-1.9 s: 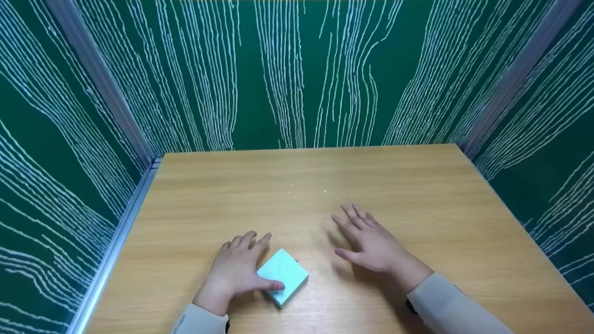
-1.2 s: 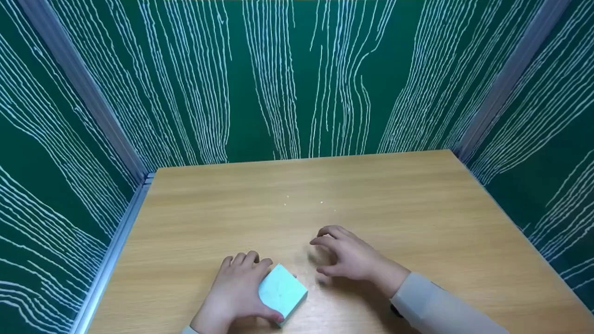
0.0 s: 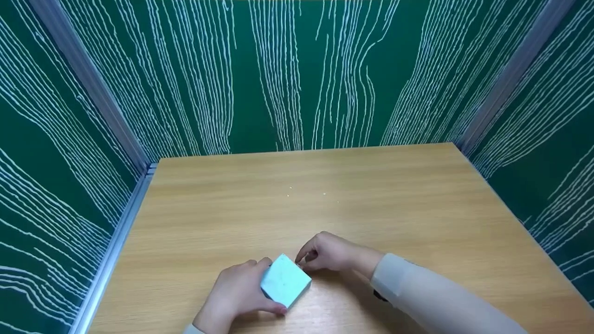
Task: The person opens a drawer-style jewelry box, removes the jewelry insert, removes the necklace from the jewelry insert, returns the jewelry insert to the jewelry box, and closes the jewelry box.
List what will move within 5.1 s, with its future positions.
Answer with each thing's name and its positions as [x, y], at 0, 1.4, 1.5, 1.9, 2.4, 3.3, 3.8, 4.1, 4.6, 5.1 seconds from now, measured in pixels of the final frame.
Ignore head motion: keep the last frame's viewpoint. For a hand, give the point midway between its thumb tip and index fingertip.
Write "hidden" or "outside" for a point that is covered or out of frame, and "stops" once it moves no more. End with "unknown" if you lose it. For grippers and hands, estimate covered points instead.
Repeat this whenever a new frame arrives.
right hand: [311, 266] [313, 263] [315, 262] [317, 259] [318, 257] [324, 252] [326, 249] stops

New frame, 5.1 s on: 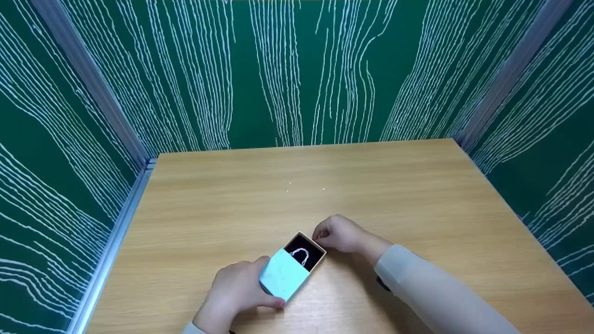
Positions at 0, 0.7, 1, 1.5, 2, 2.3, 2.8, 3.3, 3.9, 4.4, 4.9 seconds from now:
right hand: [328, 241] [320, 243] [319, 247] [317, 249] [320, 254] [316, 254] [316, 252] [317, 251] [317, 248] stops

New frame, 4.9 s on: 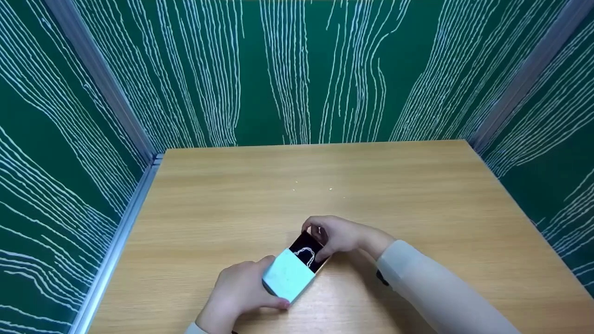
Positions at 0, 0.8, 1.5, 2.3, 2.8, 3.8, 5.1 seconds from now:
thin silver necklace: [307, 251] [307, 251] [307, 254] [310, 248] [310, 248] [313, 246] [316, 243]
right hand: [321, 246] [319, 234] [329, 246] [335, 240] [334, 238] [334, 239] [339, 237]

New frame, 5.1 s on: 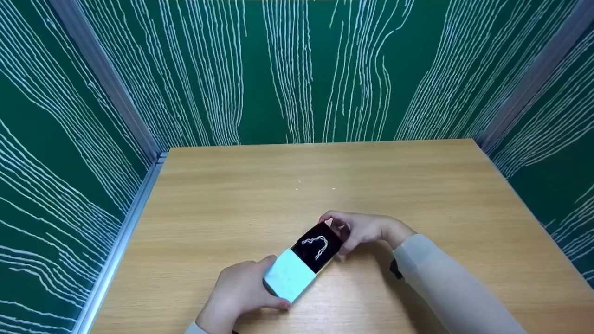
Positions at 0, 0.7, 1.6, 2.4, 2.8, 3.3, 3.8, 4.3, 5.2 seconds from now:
left hand: [294, 279] [295, 283] [295, 279] [308, 233] [311, 234] [310, 238] [306, 240] [306, 240] [302, 247]

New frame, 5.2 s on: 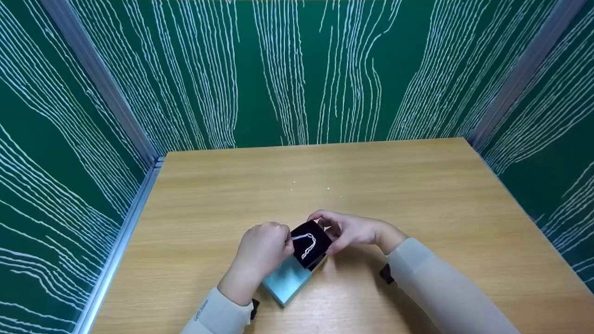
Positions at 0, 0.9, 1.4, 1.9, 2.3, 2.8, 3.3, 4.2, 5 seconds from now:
black square foam jewelry insert: [311, 242] [311, 241] [311, 239] [311, 238] [312, 236] [315, 235] [315, 234] [320, 232] [321, 224]
thin silver necklace: [307, 239] [308, 237] [306, 235] [306, 234] [305, 234] [303, 234] [302, 234] [300, 240] [294, 235]
left hand: [296, 244] [297, 239] [296, 238] [290, 237] [284, 236] [278, 236] [276, 237] [268, 239] [262, 241]
right hand: [329, 236] [329, 236] [330, 235] [331, 232] [333, 230] [336, 230] [335, 229] [339, 226] [342, 221]

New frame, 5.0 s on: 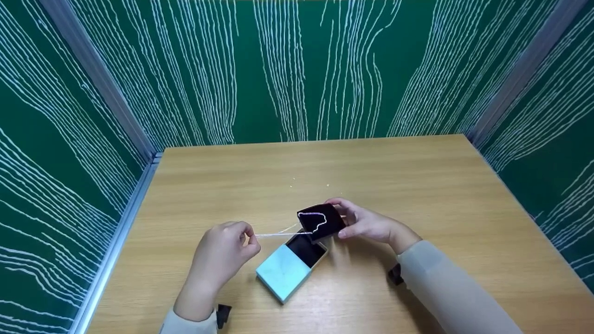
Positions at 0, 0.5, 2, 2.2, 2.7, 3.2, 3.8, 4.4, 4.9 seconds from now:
black square foam jewelry insert: [321, 221] [322, 218] [327, 217] [328, 217] [326, 213] [323, 207] stops
thin silver necklace: [294, 232] [290, 229] [272, 236] [270, 230] [264, 230] [261, 225] [257, 219] [216, 245] [213, 241]
left hand: [262, 238] [259, 239] [240, 234] [236, 233] [233, 235] [230, 234] [226, 225] [221, 225] [218, 230]
right hand: [342, 218] [343, 214] [348, 213] [348, 213] [347, 211] [344, 206] stops

